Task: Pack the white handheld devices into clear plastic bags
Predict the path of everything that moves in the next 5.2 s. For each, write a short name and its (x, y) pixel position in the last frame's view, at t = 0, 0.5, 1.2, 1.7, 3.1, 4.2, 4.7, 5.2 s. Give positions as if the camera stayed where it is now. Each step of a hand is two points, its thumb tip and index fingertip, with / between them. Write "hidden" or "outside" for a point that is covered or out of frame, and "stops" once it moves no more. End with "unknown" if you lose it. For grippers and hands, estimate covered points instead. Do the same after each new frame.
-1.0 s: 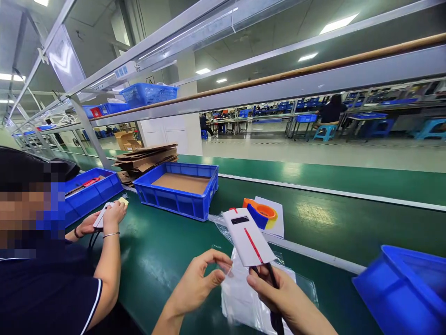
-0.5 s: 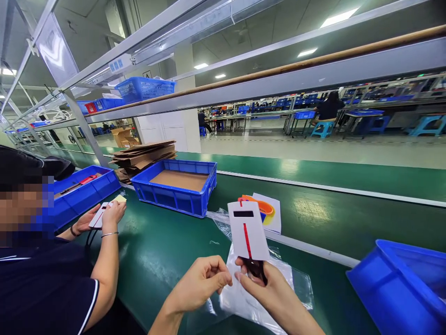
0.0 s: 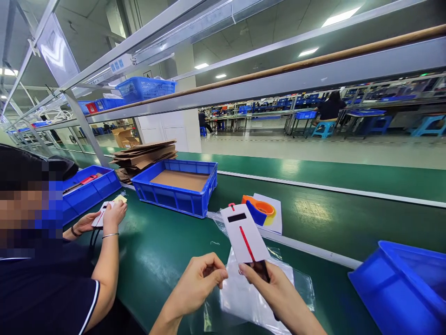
white handheld device with red stripe and black cables: (244, 234) (244, 234) (223, 249) (241, 245) (251, 264) hidden hidden hidden
clear plastic bag: (220, 300) (225, 297) (235, 292) (199, 270) (198, 284) (195, 280) (197, 287) (198, 284)
left hand: (230, 271)/(226, 281) (228, 264)/(228, 288) (224, 267)/(227, 280) (191, 244)/(189, 264) (200, 256)/(194, 279) (194, 252)/(192, 275) (200, 259)/(194, 282) (197, 256)/(195, 280)
right hand: (236, 262)/(242, 275) (237, 261)/(240, 271) (226, 296)/(234, 294) (246, 261)/(262, 296) (260, 279)/(266, 298) unknown

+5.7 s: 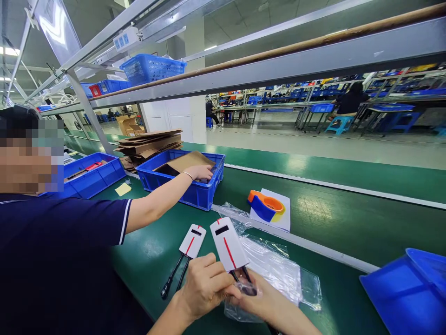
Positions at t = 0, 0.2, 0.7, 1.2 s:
white handheld device with red stripe and black cables: (229, 244) (223, 252) (259, 257) (261, 265)
clear plastic bag: (240, 296) (241, 297) (206, 269) (208, 266)
left hand: (242, 294)/(231, 288) (241, 288)/(228, 293) (199, 243)/(200, 267) (197, 252)/(200, 266)
right hand: (228, 297)/(225, 278) (235, 308)/(232, 295) (273, 262)/(282, 299) (278, 270)/(293, 307)

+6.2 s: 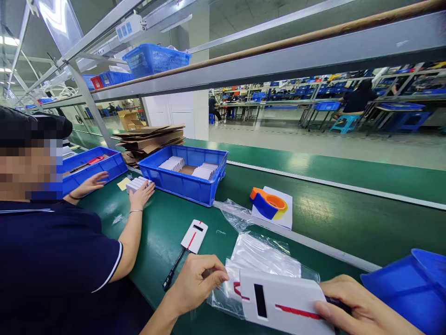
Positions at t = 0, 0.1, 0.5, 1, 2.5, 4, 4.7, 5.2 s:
white handheld device with red stripe and black cables: hidden hidden (242, 237) (228, 250) hidden hidden hidden (271, 290)
clear plastic bag: (226, 292) (227, 287) (243, 284) (247, 290) (217, 280) (223, 294) (223, 291) (224, 286)
left hand: (229, 271)/(227, 284) (224, 265)/(225, 282) (244, 283)/(239, 285) (256, 284)/(243, 291) (217, 248)/(214, 274) (225, 262)/(232, 281) (230, 266)/(234, 259) (246, 331)/(244, 257)

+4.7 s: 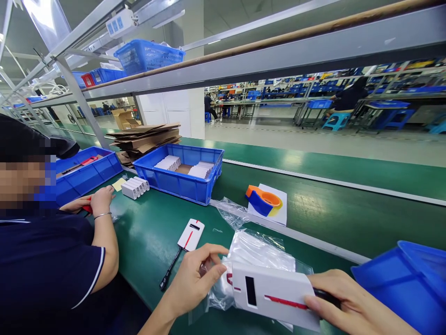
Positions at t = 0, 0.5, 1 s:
white handheld device with red stripe and black cables: hidden (266, 287) (248, 268)
clear plastic bag: (219, 290) (219, 285) (230, 266)
left hand: (225, 265)/(229, 258) (242, 329)/(239, 255) (276, 318)/(267, 252)

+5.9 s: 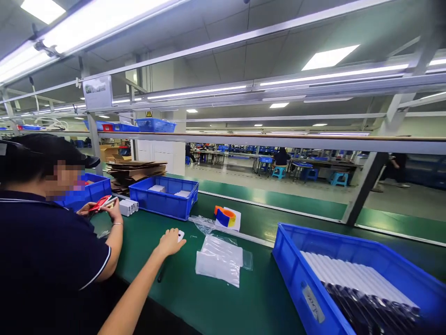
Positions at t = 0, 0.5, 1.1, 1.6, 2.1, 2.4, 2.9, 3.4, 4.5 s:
white handheld device with red stripe and black cables: (177, 238) (180, 234) (206, 222) (215, 219) (229, 216) (234, 211) (233, 211) (235, 213) (253, 204)
left hand: (188, 241)/(185, 235) (181, 223)/(185, 227) (203, 209)/(204, 206) (200, 206)/(205, 205) (208, 222)/(210, 225) (213, 247)/(217, 247) (225, 263)/(223, 254) (223, 263)/(223, 255) (222, 248)/(222, 250)

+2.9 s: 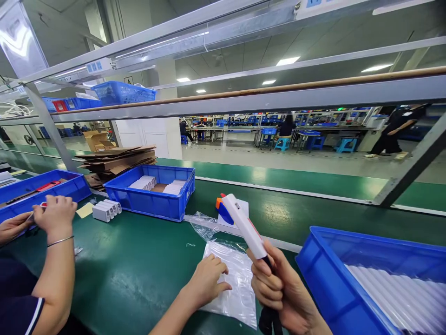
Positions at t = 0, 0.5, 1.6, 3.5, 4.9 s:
white handheld device with red stripe and black cables: (243, 226) (247, 231) (280, 219) hidden (233, 229)
clear plastic bag: (231, 281) (227, 279) (228, 284) (206, 275) (210, 283)
left hand: (232, 293)/(228, 278) (229, 292)/(229, 277) (227, 272)/(227, 275) (201, 268)/(198, 273) (208, 276)/(206, 277)
right hand: (267, 243)/(267, 274) (260, 252)/(251, 282) (291, 244)/(276, 269) unknown

